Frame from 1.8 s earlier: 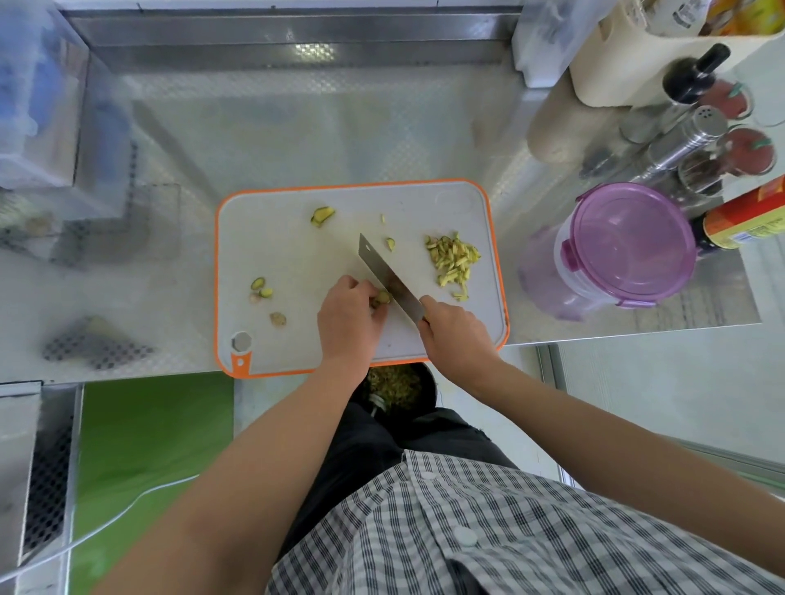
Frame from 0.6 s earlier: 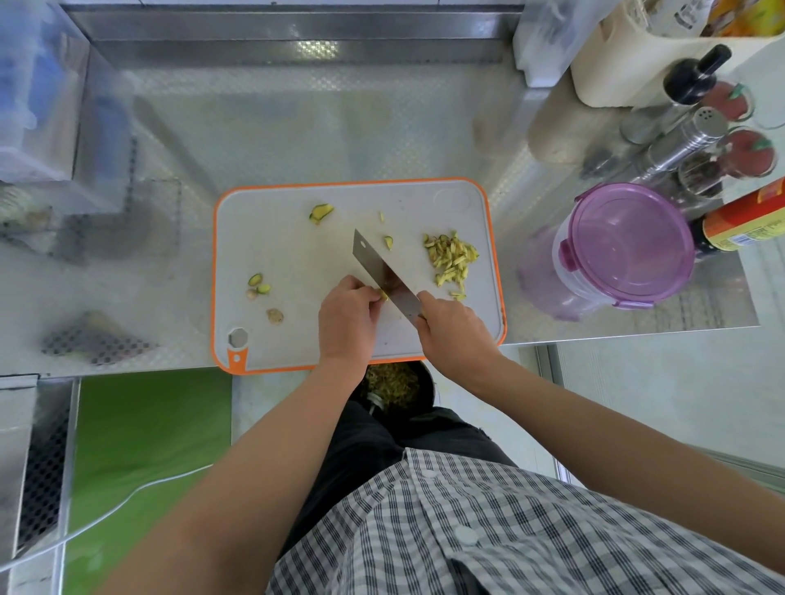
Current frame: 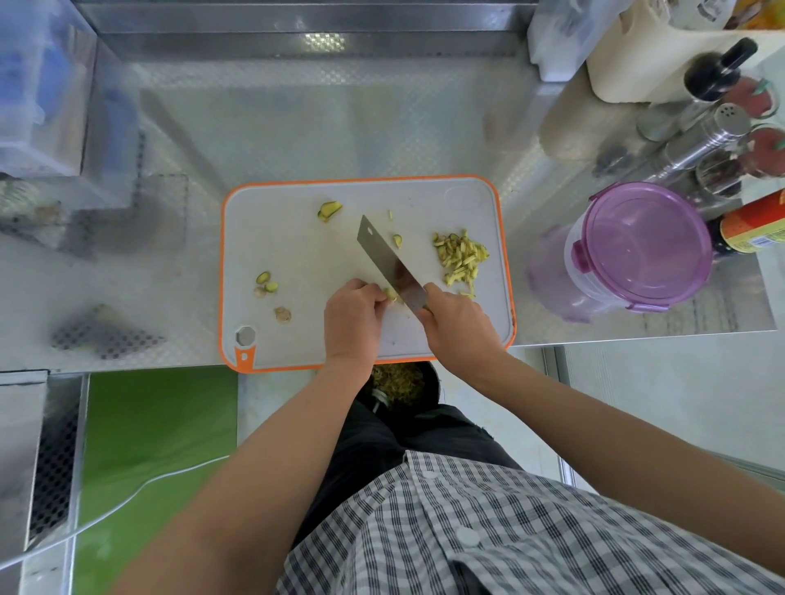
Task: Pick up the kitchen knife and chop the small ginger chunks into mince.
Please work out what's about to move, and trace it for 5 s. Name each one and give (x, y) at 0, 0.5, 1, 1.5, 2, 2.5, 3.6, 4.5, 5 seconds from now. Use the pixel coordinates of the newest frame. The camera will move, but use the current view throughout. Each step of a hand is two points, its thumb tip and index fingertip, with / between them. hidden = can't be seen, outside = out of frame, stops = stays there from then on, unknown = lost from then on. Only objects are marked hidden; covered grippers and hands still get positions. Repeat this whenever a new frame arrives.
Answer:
kitchen cleaver with black handle: (402, 277) (395, 281) (392, 285) (396, 271) (391, 284) (390, 281) (391, 288) (386, 283) (382, 284)
right hand: (426, 308)/(433, 310) (420, 306)/(422, 308) (423, 313)/(422, 311) (417, 300)/(423, 303) (422, 310)/(424, 311) (415, 308)/(418, 307) (415, 313)/(418, 310) (408, 310)/(413, 307) (407, 313)/(410, 313)

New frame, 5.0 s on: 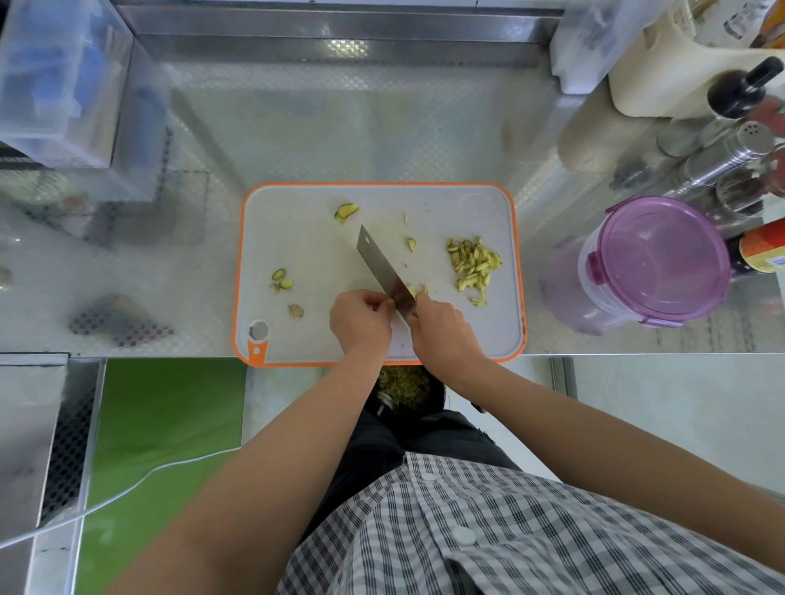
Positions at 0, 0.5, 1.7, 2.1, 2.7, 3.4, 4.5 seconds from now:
kitchen cleaver with black handle: (395, 286) (403, 281) (437, 243) (431, 243) (421, 286) (405, 289) (397, 288)
small ginger chunk: (347, 211) (347, 211) (350, 205) (373, 233) (394, 301) stops
left hand: (388, 301)/(390, 299) (366, 292)/(369, 292) (349, 225)/(339, 197) (372, 245)/(369, 236) (392, 317)/(386, 303) (384, 324)/(387, 325) (383, 320)/(386, 318)
right hand: (418, 316)/(420, 316) (414, 307)/(425, 313) (441, 261)/(445, 264) (436, 262)/(443, 266) (440, 311)/(447, 312) (434, 313)/(436, 314) (426, 314)/(428, 312)

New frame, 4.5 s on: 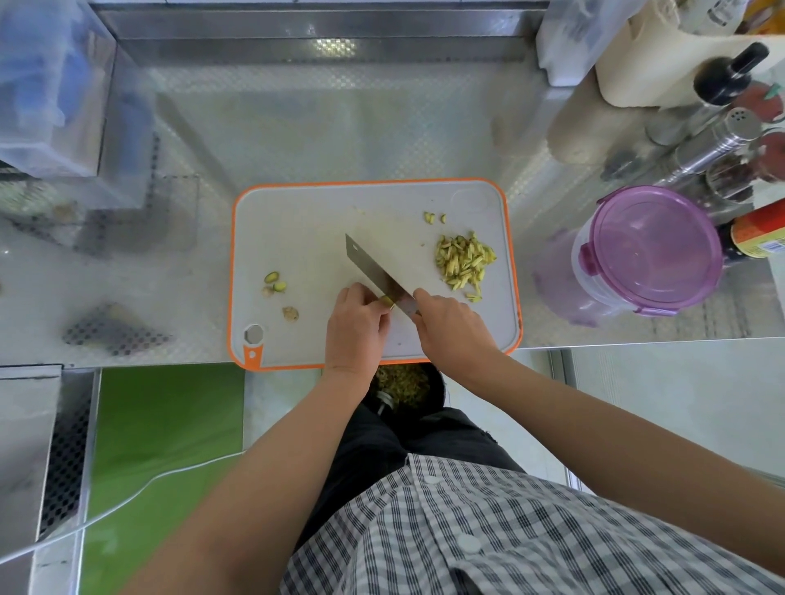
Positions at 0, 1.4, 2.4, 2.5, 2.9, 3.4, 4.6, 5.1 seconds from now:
kitchen cleaver with black handle: (391, 287) (384, 289) (380, 290) (378, 291) (388, 280) (380, 293) (378, 297) (395, 285)

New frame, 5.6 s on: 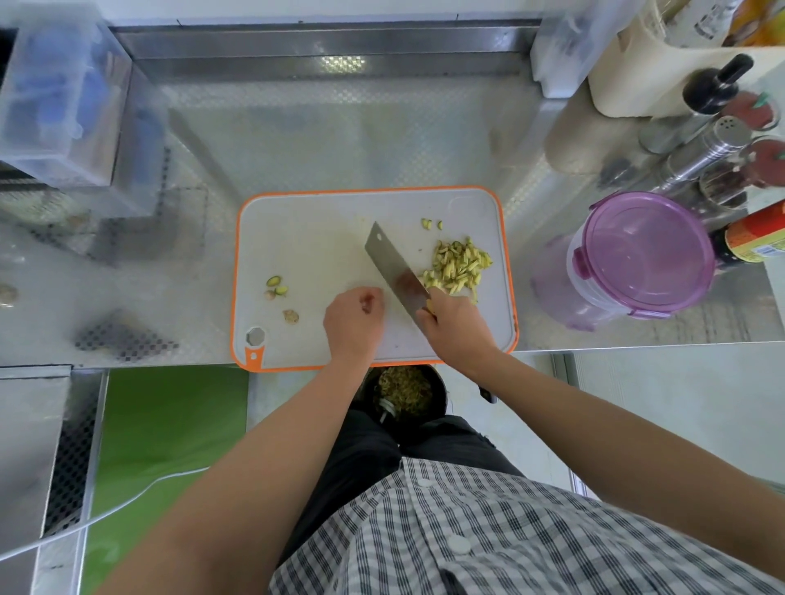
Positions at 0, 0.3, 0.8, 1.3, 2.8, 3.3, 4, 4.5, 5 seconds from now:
kitchen cleaver with black handle: (407, 285) (404, 283) (393, 266) (421, 243) (456, 253) (464, 268) (420, 254) (387, 280) (386, 278)
pile of chopped ginger: (457, 266) (457, 266) (457, 266) (457, 266) (461, 265) (458, 274) (432, 265) stops
left hand: (377, 297)/(385, 305) (361, 298)/(366, 297) (356, 287)/(357, 290) (357, 258)/(361, 269) (404, 270)/(408, 242) (398, 290)/(399, 266) (419, 247)/(421, 287) (358, 268)/(370, 288) (357, 266)/(369, 285)
right hand: (427, 308)/(436, 311) (422, 307)/(431, 312) (405, 287)/(412, 281) (428, 261)/(433, 266) (487, 278)/(472, 264) (476, 311)/(472, 310) (452, 314)/(437, 276) (418, 277)/(412, 254) (418, 272)/(418, 258)

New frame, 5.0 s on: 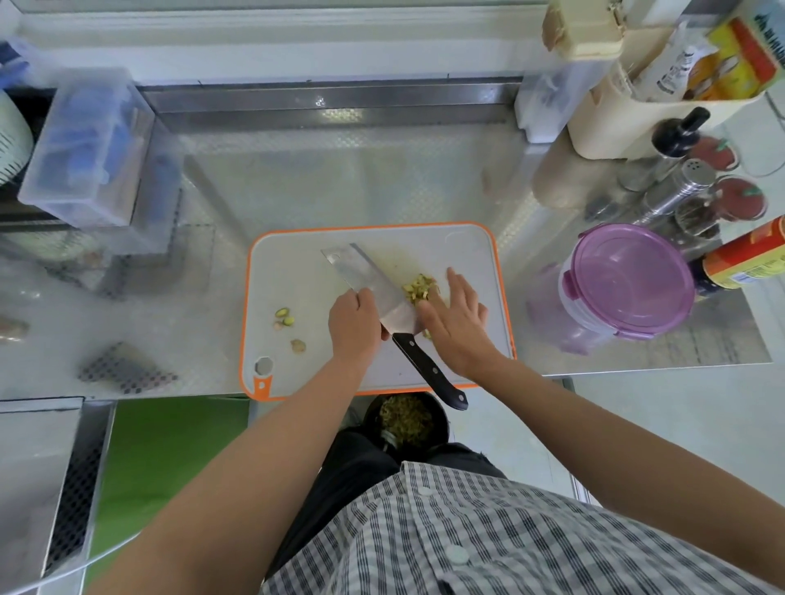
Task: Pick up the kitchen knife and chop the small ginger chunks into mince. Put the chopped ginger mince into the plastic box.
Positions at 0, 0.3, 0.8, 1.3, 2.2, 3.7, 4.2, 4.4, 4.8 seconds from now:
kitchen cleaver with black handle: (389, 308) (388, 291) (463, 268) (468, 277) (331, 289) (193, 300) (179, 306) stops
pile of chopped ginger: (422, 291) (422, 291) (448, 306) (443, 305) (425, 306) stops
small bunch of ginger scraps: (283, 318) (283, 318) (283, 318) (283, 318) (295, 324) hidden (304, 345) (304, 345) (311, 346)
left hand: (362, 297)/(373, 314) (360, 275)/(376, 302) (457, 312)/(461, 285) (451, 300)/(440, 267) (294, 346)/(296, 321) (161, 315)/(171, 318) (181, 326)/(151, 303) (268, 330)/(266, 301) (305, 358)/(303, 334)
right hand: (420, 302)/(419, 289) (407, 347)/(414, 296) (478, 316)/(496, 320) (485, 327)/(505, 331) (354, 315)/(351, 297) (233, 324)/(232, 306) (287, 316)/(274, 308) (340, 311)/(329, 293) (366, 337)/(359, 310)

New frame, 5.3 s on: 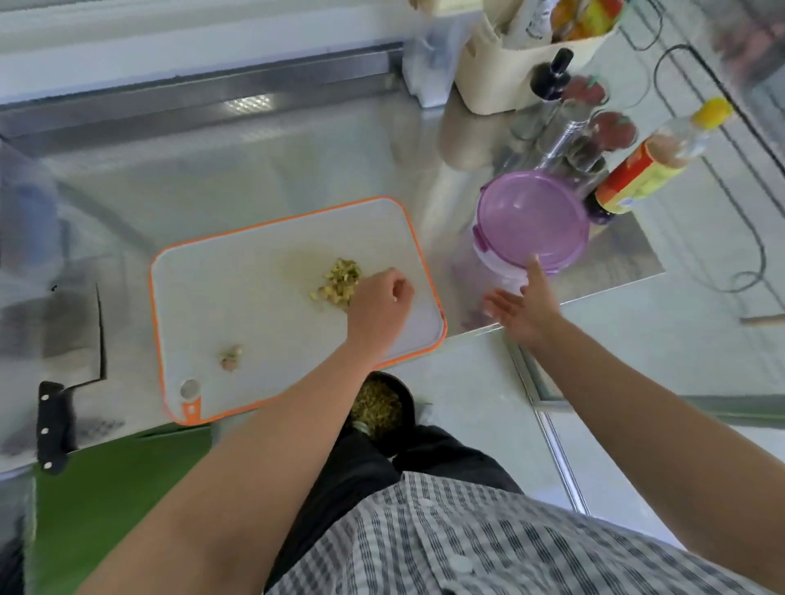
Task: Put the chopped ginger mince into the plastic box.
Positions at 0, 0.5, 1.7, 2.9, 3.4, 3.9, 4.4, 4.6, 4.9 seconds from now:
round plastic box with purple lid: (530, 226) (504, 243) (492, 250) (487, 252) (473, 263) (476, 267) (472, 258) (471, 258) (496, 274)
left hand: (406, 284)/(404, 298) (493, 247)/(473, 260) (491, 257)/(447, 260) (486, 252)/(447, 261) (535, 276)/(476, 220) (521, 287)/(497, 221) (528, 282)/(519, 243) (525, 283)/(520, 244) (533, 292)/(531, 284)
right hand: (525, 253)/(505, 280) (536, 269)/(535, 286) (552, 254)/(533, 289) (535, 272)/(517, 319) (534, 269)/(528, 299) (553, 246)/(545, 260) (533, 260)/(536, 287) (533, 262)/(536, 299) (556, 237)/(559, 222)

